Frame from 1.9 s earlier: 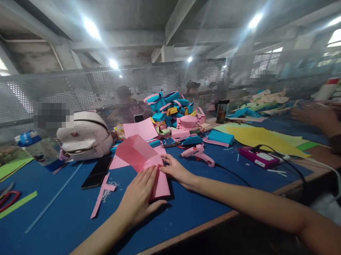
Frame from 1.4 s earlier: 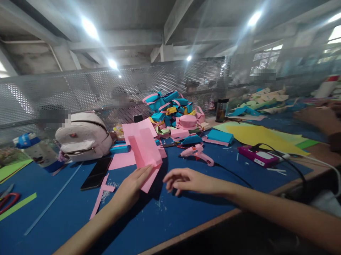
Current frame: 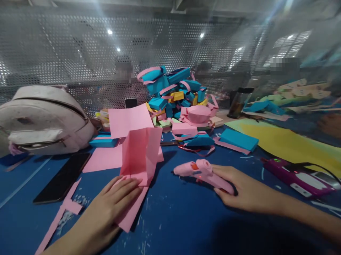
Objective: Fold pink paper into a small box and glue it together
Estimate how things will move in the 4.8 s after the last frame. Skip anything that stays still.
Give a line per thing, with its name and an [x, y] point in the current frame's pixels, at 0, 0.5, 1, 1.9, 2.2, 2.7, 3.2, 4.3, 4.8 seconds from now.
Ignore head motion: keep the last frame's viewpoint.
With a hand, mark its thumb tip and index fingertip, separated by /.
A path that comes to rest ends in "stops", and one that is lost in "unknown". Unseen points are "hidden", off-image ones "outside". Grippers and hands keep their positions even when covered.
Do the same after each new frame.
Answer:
folded pink paper box: [137, 170] [136, 166] [138, 169] [138, 169] [137, 167] [135, 165] stops
pink hot glue gun: [202, 171] [175, 170] [178, 174] [177, 172] [178, 171] [179, 169] [181, 169] [183, 172] [183, 172]
left hand: [117, 213]/[144, 189] [124, 206]/[144, 185] [123, 213]/[143, 184] [124, 214]/[142, 185] [123, 212]/[141, 184] [121, 209]/[140, 182] [120, 205]/[139, 179] [122, 207]/[138, 181] [121, 207]/[138, 181]
right hand: [215, 190]/[195, 175] [179, 179]/[181, 192] [183, 184]/[185, 193] [182, 180]/[186, 192] [183, 179]/[187, 191] [183, 179]/[187, 189] [185, 177]/[189, 187] [186, 181]/[188, 188] [187, 181]/[187, 186]

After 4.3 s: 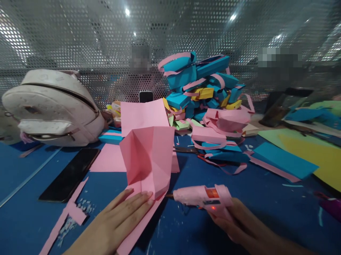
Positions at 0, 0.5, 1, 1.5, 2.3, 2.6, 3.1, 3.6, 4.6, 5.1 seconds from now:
folded pink paper box: [145, 177] [145, 177] [145, 176] [143, 174] [143, 175] [140, 177] [148, 180] [141, 187] [125, 253] [112, 246]
pink hot glue gun: [209, 198] [208, 195] [209, 192] [206, 193] [218, 169] [217, 175] [245, 215] stops
left hand: [131, 234]/[152, 204] [128, 232]/[152, 204] [128, 233]/[151, 204] [130, 229]/[149, 203] [122, 233]/[148, 209] [124, 225]/[148, 208] [120, 223]/[146, 211] [106, 216]/[131, 219] [108, 207]/[115, 185] [73, 244]/[85, 203]
right hand: [213, 212]/[210, 216] [214, 211]/[209, 210] [216, 209]/[210, 208] [214, 210]/[207, 208] [217, 182]/[209, 178] [217, 184]/[220, 191] [268, 214]/[258, 200] [158, 203]/[154, 205] outside outside/[138, 239]

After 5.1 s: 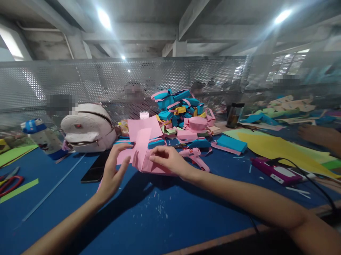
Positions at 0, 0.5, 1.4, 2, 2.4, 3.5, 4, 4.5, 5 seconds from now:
folded pink paper box: [143, 157] [145, 160] [149, 174] [150, 176] [150, 176] [153, 177] [154, 178] [155, 167] [151, 167]
left hand: [131, 155]/[132, 146] [145, 176]/[137, 161] [143, 181]/[142, 160] [143, 180]/[142, 160] [144, 175]/[142, 155] [143, 178]/[144, 161] [144, 179]/[146, 162] [142, 174]/[130, 148] [143, 183]/[132, 149]
right hand: [149, 158]/[151, 158] [146, 165]/[148, 165] [146, 174]/[145, 171] [146, 175]/[146, 173] [146, 172]/[145, 170] [149, 162]/[146, 166] [149, 162]/[148, 168] [152, 155]/[152, 164] [144, 170]/[151, 183]

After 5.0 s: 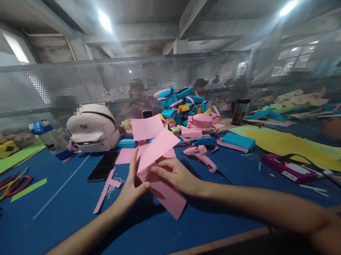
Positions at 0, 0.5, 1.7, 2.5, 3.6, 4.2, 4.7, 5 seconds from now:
folded pink paper box: [157, 164] [155, 163] [151, 156] [150, 155] [141, 158] stops
left hand: [150, 180]/[137, 148] [148, 178]/[139, 149] [150, 184]/[133, 149] [150, 184]/[134, 148] [143, 172]/[132, 147] stops
right hand: [151, 168]/[157, 180] [151, 166]/[154, 177] [157, 164]/[154, 160] [158, 161]/[154, 164] [141, 162]/[139, 160] [140, 166]/[137, 164] [140, 164]/[140, 164] [138, 168]/[137, 164]

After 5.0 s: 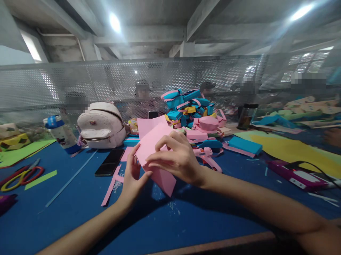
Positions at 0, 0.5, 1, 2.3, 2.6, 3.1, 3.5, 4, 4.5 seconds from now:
right hand: [149, 163]/[147, 159] [148, 163]/[149, 162] [148, 164]/[146, 161] [148, 165]/[148, 163] [151, 161]/[152, 161] [157, 155]/[158, 155] [161, 148]/[164, 150] [150, 162]/[150, 160] [147, 164]/[148, 164]

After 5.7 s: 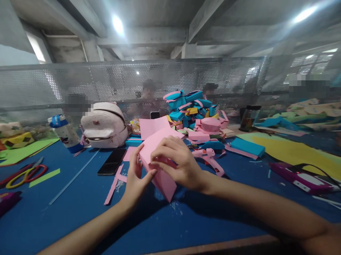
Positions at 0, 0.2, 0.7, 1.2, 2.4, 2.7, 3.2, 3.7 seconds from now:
folded pink paper box: [152, 156] [152, 157] [152, 157] [155, 158] [158, 159] [159, 164] [160, 164] [164, 160]
left hand: [156, 168]/[143, 145] [156, 167]/[144, 144] [156, 167]/[144, 144] [153, 162]/[144, 144] [150, 161]/[144, 144] [150, 159]/[145, 144] [147, 157]/[143, 146] [146, 156]/[143, 146]
right hand: [152, 161]/[152, 162] [153, 159]/[153, 157] [153, 158]/[153, 159] [158, 149]/[158, 150] [159, 146]/[159, 147] [160, 142]/[161, 143] [158, 147]/[156, 148] [158, 149]/[155, 150]

